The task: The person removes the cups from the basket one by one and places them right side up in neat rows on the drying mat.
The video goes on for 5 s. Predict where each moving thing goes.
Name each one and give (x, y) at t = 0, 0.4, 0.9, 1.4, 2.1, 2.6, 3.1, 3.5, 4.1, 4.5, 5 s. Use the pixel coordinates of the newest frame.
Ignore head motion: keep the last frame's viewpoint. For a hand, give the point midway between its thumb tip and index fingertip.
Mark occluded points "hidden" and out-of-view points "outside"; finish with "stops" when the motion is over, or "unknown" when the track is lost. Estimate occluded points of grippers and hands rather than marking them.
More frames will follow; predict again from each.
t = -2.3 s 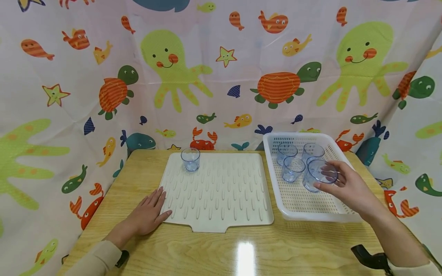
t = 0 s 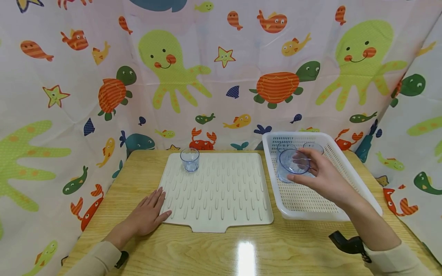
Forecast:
clear blue cup: (292, 166) (287, 165) (283, 165) (278, 164) (268, 165) (259, 164) (251, 165) (245, 165) (240, 165) (237, 164) (232, 164)
right hand: (293, 163) (289, 163) (283, 163) (278, 162) (268, 163) (259, 162) (252, 163) (245, 164) (240, 163) (237, 162) (234, 162)

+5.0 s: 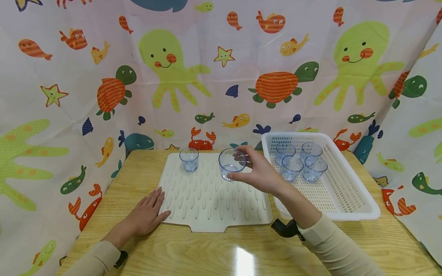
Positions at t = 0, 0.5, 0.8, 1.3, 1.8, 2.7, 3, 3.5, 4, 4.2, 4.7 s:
clear blue cup: (231, 164) (227, 165) (225, 165) (220, 167) (219, 167) (219, 154) (219, 153) (219, 154) (219, 157) stops
right hand: (233, 162) (228, 163) (225, 163) (221, 164) (221, 163) (220, 151) stops

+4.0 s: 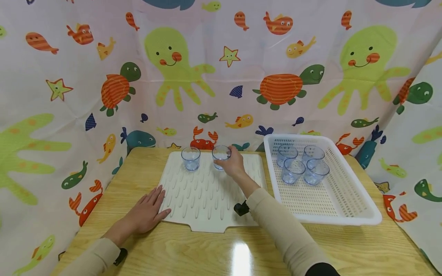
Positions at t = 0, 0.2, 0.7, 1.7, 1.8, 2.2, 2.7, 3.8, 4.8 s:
right hand: (223, 154) (223, 154) (221, 153) (216, 154) (216, 154) (217, 154) (219, 154) (225, 164) (224, 173)

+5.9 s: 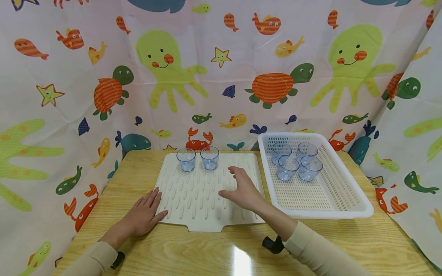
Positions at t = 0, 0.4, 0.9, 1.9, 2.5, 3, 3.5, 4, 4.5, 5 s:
right hand: (226, 178) (231, 180) (243, 181) (280, 169) (308, 147) (314, 154) (313, 159) (310, 163) stops

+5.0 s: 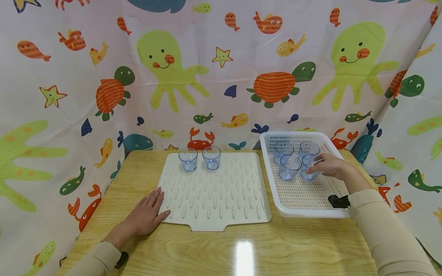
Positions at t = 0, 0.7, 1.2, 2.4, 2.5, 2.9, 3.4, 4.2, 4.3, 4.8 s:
clear blue cup: (311, 168) (313, 158) (312, 148) (300, 147) (298, 148) (289, 151) (271, 156) (243, 161) (240, 160) (231, 161)
right hand: (311, 165) (312, 156) (313, 145) (297, 145) (295, 146) (287, 149) (269, 154) (242, 157) (239, 157) (232, 156)

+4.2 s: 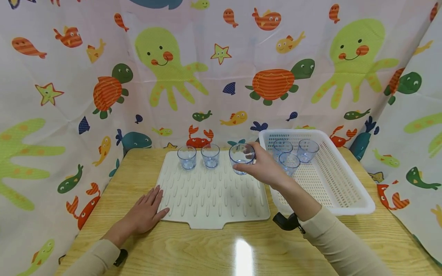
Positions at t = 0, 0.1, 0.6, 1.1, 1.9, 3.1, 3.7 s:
clear blue cup: (242, 159) (238, 158) (230, 159) (234, 153) stops
right hand: (241, 155) (238, 155) (230, 154) (236, 148) (237, 149) (240, 158) (235, 163)

